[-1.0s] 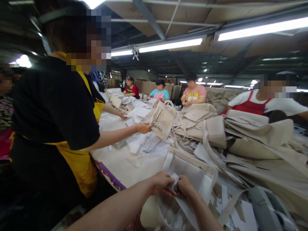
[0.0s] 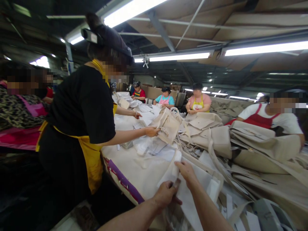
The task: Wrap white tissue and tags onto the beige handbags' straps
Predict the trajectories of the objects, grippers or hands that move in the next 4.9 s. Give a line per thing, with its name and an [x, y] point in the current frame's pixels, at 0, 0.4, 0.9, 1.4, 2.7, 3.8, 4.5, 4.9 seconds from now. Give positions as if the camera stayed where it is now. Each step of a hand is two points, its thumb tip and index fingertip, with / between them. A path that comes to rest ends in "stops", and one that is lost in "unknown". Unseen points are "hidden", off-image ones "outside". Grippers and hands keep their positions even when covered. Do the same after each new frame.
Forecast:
beige handbag with tissue-covered front: [192, 188] [195, 193] [194, 195] [196, 197] [190, 189] [189, 189] [190, 193] [190, 194]
white tissue strap wrap: [176, 168] [180, 184] [178, 186] [178, 189] [172, 184] stops
left hand: [181, 183]/[179, 188] [182, 186]/[183, 187] [179, 183]/[182, 185] [182, 186]/[182, 185] [176, 179]/[175, 176] stops
right hand: [176, 161]/[176, 165] [180, 188]/[177, 198] [178, 194]/[175, 199] [179, 194]/[176, 198] outside/[251, 225] [232, 202]/[231, 206] outside outside

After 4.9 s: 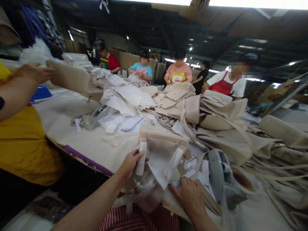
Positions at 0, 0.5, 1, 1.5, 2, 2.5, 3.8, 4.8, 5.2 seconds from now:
beige handbag with tissue-covered front: [159, 162] [158, 162] [159, 161] [159, 162] [159, 161] [159, 161] [158, 161] [166, 158] [166, 157]
white tissue strap wrap: [141, 158] [141, 158] [141, 159] [141, 159] [142, 159] [142, 159] [144, 160] [151, 162] [149, 161]
narrow brown-and-white card strip: hidden hidden hidden hidden hidden [181, 172] [181, 177] [163, 164] [161, 159]
left hand: [144, 153]/[144, 151] [144, 153]/[144, 151] [144, 153]/[144, 151] [144, 153]/[144, 151] [143, 153]/[144, 151] [144, 153]/[145, 151] [146, 154]/[146, 152] [155, 157]/[157, 153] [153, 156]/[155, 154]
right hand: [175, 184]/[180, 183] [187, 184]/[191, 172] [181, 185]/[180, 182] [176, 185]/[179, 186] [176, 185]/[179, 189] [181, 184]/[179, 187] [185, 165]/[184, 162] [166, 156]/[164, 155] [165, 154]/[161, 155]

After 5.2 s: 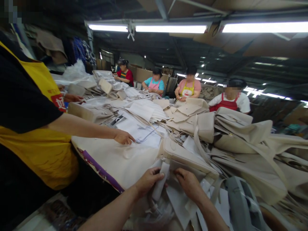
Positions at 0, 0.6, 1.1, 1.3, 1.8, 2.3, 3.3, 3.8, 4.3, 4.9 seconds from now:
beige handbag with tissue-covered front: [179, 178] [180, 177] [180, 173] [178, 172] [178, 173] [176, 174] [175, 174] [174, 175] stops
white tissue strap wrap: [161, 180] [161, 181] [162, 184] [161, 183] [161, 183] [158, 183] [158, 189] [160, 189] [159, 192] [160, 194]
right hand: [178, 175]/[172, 174] [172, 175]/[169, 168] [174, 175]/[169, 174] [169, 174]/[163, 170] [170, 173]/[164, 170] [179, 183]/[170, 180] [164, 174]/[160, 171] [162, 169]/[159, 173] [162, 170]/[160, 175] [160, 175]/[157, 174]

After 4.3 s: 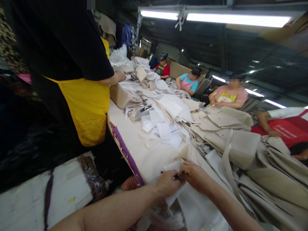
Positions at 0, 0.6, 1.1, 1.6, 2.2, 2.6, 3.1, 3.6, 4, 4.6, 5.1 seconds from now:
beige handbag with tissue-covered front: [197, 187] [198, 188] [198, 188] [198, 188] [197, 189] [198, 191] [198, 191] [199, 195] [198, 194] [198, 195] [198, 192]
white tissue strap wrap: [175, 193] [175, 195] [175, 196] [175, 196] [175, 196] [176, 196] [175, 195] [179, 189] stops
narrow brown-and-white card strip: hidden hidden hidden [181, 175] [179, 170] [180, 171] [178, 172] [184, 163] outside outside outside
left hand: [185, 179]/[184, 181] [183, 181]/[184, 180] [183, 181]/[185, 178] [183, 179]/[186, 176] [182, 179]/[175, 160] [184, 178]/[182, 164] [183, 179]/[181, 179] [187, 183]/[183, 180] [187, 183]/[184, 178] [186, 184]/[185, 179] [185, 185]/[187, 180]
right hand: [183, 174]/[181, 178] [183, 178]/[178, 176] [183, 179]/[179, 172] [184, 177]/[181, 172] [183, 176]/[181, 176] [186, 173]/[183, 174] [179, 166]/[178, 169] [187, 144]/[186, 145] [265, 210]/[265, 204] [190, 194]/[188, 188] [190, 186]/[184, 183]

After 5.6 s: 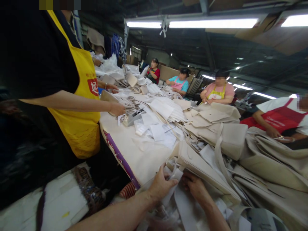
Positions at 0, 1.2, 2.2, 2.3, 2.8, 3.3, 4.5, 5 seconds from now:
beige handbag with tissue-covered front: [192, 181] [193, 184] [192, 186] [193, 185] [192, 185] [192, 184] [193, 189] [194, 191]
white tissue strap wrap: [172, 184] [172, 186] [171, 193] [170, 192] [170, 193] [171, 190] [172, 184] [173, 185]
left hand: [176, 181]/[167, 164] [177, 181]/[178, 173] [177, 181]/[178, 174] [176, 182]/[178, 175] [176, 181]/[177, 178] [179, 181]/[177, 179] [181, 176]/[180, 176] [183, 176]/[180, 176]
right hand: [183, 179]/[181, 180] [188, 189]/[181, 184] [176, 173]/[170, 170] [176, 173]/[171, 173] [176, 172]/[174, 175] [184, 182]/[176, 178] outside outside

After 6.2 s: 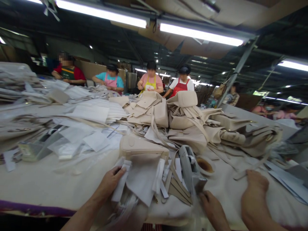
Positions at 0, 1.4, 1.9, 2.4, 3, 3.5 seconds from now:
beige handbag with tissue-covered front: [141, 173] [137, 168] [137, 168] [138, 169] stops
right hand: [201, 191]/[202, 197] [129, 169]/[132, 173] [128, 168]/[132, 172] [130, 170]/[132, 173] [131, 168]/[127, 162] [130, 167]/[123, 161]

